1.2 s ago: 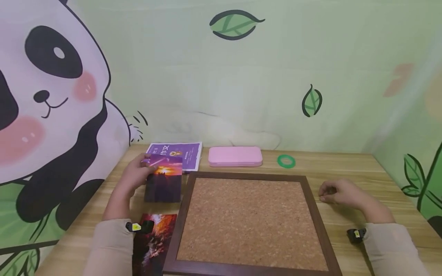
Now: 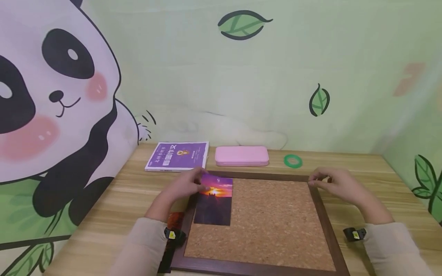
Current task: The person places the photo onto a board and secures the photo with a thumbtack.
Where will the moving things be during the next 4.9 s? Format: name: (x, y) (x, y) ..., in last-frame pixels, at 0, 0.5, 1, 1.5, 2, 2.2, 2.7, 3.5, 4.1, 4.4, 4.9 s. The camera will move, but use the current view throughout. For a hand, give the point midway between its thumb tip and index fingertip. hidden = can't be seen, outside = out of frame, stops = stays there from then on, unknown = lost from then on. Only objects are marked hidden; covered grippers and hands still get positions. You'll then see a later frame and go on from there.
purple sunset photo: (214, 200) (215, 206) stops
small metal thumbtack: (309, 182) (235, 178) (219, 186) stops
right hand: (300, 179) (233, 176) (217, 181) (216, 183) (216, 182) (216, 182) (216, 183) (217, 182) (217, 182) (218, 182) (278, 170)

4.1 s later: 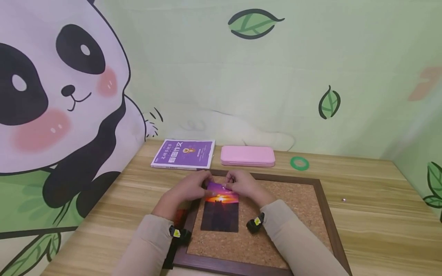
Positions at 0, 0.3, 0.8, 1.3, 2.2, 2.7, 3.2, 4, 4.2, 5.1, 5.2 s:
purple sunset photo: (221, 206) (227, 206) (231, 206) (237, 210) stops
red autumn stream photo: (180, 218) (180, 218) (180, 218) (180, 218) (180, 218) (180, 218) (178, 213) (178, 210) (179, 210) (177, 190) (179, 188)
left hand: (213, 185) (213, 184) (213, 184) (213, 185) (210, 182) (168, 194) (169, 185) (170, 188) (170, 185) (165, 165) (166, 164)
right hand: (222, 181) (223, 181) (284, 171) (338, 188) (331, 192) (332, 192) (332, 194) (330, 194) (331, 193) stops

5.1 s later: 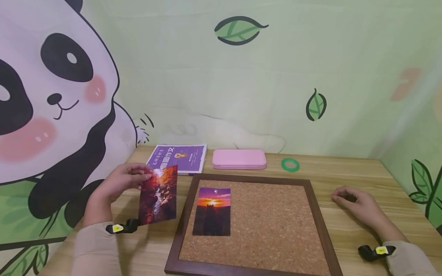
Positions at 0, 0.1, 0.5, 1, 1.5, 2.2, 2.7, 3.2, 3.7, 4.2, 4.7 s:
red autumn stream photo: (159, 195) (161, 193) (189, 194) (235, 203) (256, 208) stops
small metal thumbtack: (333, 196) (333, 196) (328, 187) (289, 168) (249, 168) (253, 187) stops
left hand: (156, 170) (157, 169) (180, 170) (221, 174) (241, 180) (239, 185) stops
right hand: (322, 191) (322, 191) (318, 182) (284, 167) (248, 167) (249, 184) stops

